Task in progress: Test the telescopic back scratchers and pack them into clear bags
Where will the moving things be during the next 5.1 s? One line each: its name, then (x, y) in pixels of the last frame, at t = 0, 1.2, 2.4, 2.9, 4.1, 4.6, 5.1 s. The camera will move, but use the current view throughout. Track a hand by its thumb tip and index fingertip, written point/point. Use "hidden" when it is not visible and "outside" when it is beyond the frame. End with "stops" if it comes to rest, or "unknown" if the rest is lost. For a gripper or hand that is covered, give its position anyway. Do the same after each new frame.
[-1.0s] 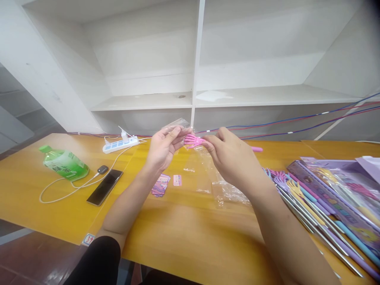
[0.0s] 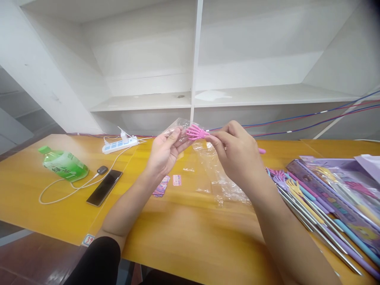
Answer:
pink telescopic back scratcher: (211, 138) (206, 140) (203, 139) (203, 139) (185, 135) stops
clear plastic bag: (178, 127) (177, 127) (177, 128) (176, 127) (159, 123) (167, 129) (177, 130)
left hand: (179, 127)/(181, 129) (184, 128)/(189, 130) (189, 132)/(191, 134) (183, 127)/(186, 131) (198, 142)/(195, 137) (196, 141)/(193, 139) (211, 160)/(204, 161)
right hand: (209, 136)/(208, 138) (204, 141)/(204, 149) (201, 140)/(204, 129) (201, 143)/(205, 132) (199, 146)/(201, 140) (209, 150)/(199, 148) (207, 149)/(208, 156)

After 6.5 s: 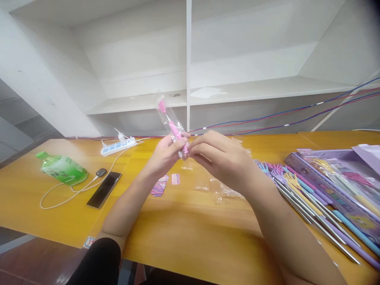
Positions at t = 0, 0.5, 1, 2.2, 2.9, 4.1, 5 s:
pink telescopic back scratcher: (173, 128) (171, 125) (169, 124) (177, 121) (167, 127) (161, 135) (151, 157)
clear plastic bag: (171, 125) (168, 119) (167, 121) (166, 103) (147, 105) (130, 110) (131, 153)
left hand: (189, 137)/(191, 140) (190, 135)/(185, 147) (186, 134)/(186, 142) (197, 157)/(201, 150) (199, 154)/(199, 154) (199, 159)/(199, 156) (202, 165)/(194, 165)
right hand: (196, 154)/(191, 158) (189, 163)/(190, 156) (195, 161)/(189, 165) (198, 150)/(196, 152) (195, 149)/(201, 146) (194, 153)/(206, 161) (192, 150)/(187, 161)

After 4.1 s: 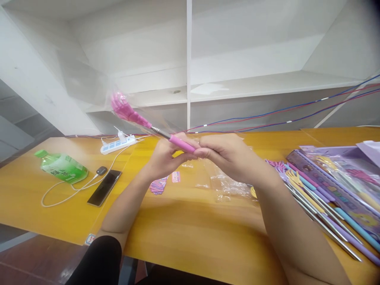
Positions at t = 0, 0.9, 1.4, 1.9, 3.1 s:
pink telescopic back scratcher: (160, 133) (150, 156) (155, 137) (171, 118) (171, 151)
clear plastic bag: (128, 107) (129, 151) (127, 120) (161, 99) (172, 141)
left hand: (199, 157)/(199, 154) (202, 163)/(195, 163) (197, 157)/(196, 156) (202, 156)/(199, 149) (177, 138)/(178, 137)
right hand: (195, 150)/(207, 159) (192, 147)/(187, 159) (194, 139)/(201, 155) (191, 144)/(206, 151) (178, 159)/(177, 155)

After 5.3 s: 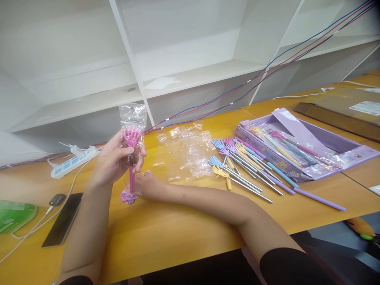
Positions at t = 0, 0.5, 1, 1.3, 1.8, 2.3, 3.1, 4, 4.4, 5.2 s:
pink telescopic back scratcher: (132, 161) (132, 161) (142, 165) (141, 165) (139, 164) (138, 166) (143, 166) (143, 167) (152, 170) (157, 171)
clear plastic bag: (132, 146) (133, 146) (144, 151) (140, 151) (140, 152) (138, 150) (145, 154) (145, 156) (151, 161) (154, 163)
small pink label card: hidden hidden hidden (155, 125) (152, 112) (152, 143) (141, 133) (144, 124) (145, 128) (139, 126)
left hand: (136, 149)/(136, 143) (136, 148)/(137, 144) (143, 141)/(149, 146) (139, 136)/(146, 145) (135, 133)/(144, 144) (133, 135)/(143, 128) (140, 144)/(151, 140) (143, 146)/(152, 135) (144, 141)/(154, 140) (136, 135)/(145, 140)

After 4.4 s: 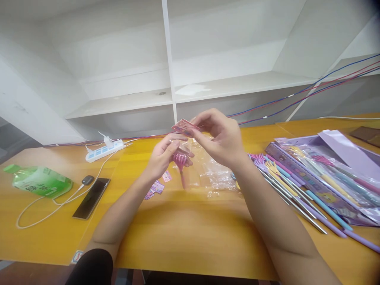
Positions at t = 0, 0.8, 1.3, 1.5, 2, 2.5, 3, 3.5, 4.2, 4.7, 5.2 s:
pink telescopic back scratcher: (181, 169) (186, 171) (183, 175) (185, 173) (184, 174) (181, 177) (177, 179) (177, 178) (181, 168) (172, 168) (170, 169)
clear plastic bag: (181, 160) (184, 162) (180, 166) (183, 164) (182, 164) (179, 167) (175, 170) (175, 169) (181, 159) (173, 157) (171, 157)
small pink label card: (185, 128) (180, 125) (176, 134) (176, 134) (176, 136) (176, 147) (175, 159) (175, 160) (182, 145) (179, 135) (177, 135)
left hand: (180, 140)/(186, 140) (172, 134)/(177, 139) (174, 136)/(172, 145) (172, 135)/(174, 143) (172, 134)/(177, 140) (171, 134)/(179, 142) (171, 135)/(184, 143) (171, 135)/(184, 141) (194, 156)/(190, 151) (188, 151)/(186, 139) (178, 141)/(180, 142)
right hand: (189, 132)/(194, 128) (189, 129)/(187, 132) (185, 137)/(182, 141) (186, 137)/(180, 138) (181, 141)/(189, 136) (185, 144)/(182, 143) (182, 152)/(179, 151) (179, 162)/(177, 155) (189, 137)/(179, 138) (192, 140)/(176, 141) (185, 146)/(182, 149)

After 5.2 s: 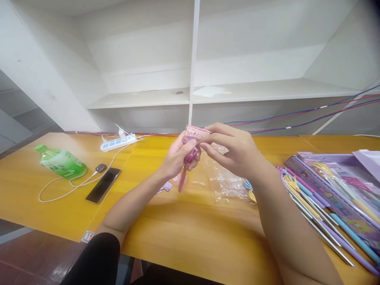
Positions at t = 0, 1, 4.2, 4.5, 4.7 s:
pink telescopic back scratcher: (185, 166) (188, 159) (372, 193) (368, 190) (363, 188)
clear plastic bag: (188, 155) (190, 149) (365, 183) (364, 183) (356, 180)
small pink label card: (197, 134) (191, 141) hidden hidden hidden
left hand: (198, 140)/(197, 141) (189, 136)/(193, 149) (248, 236)/(250, 235) stops
right hand: (205, 146)/(201, 148) (199, 143)/(208, 145) (364, 189)/(376, 179) (350, 194)/(365, 180) (356, 189)/(371, 187)

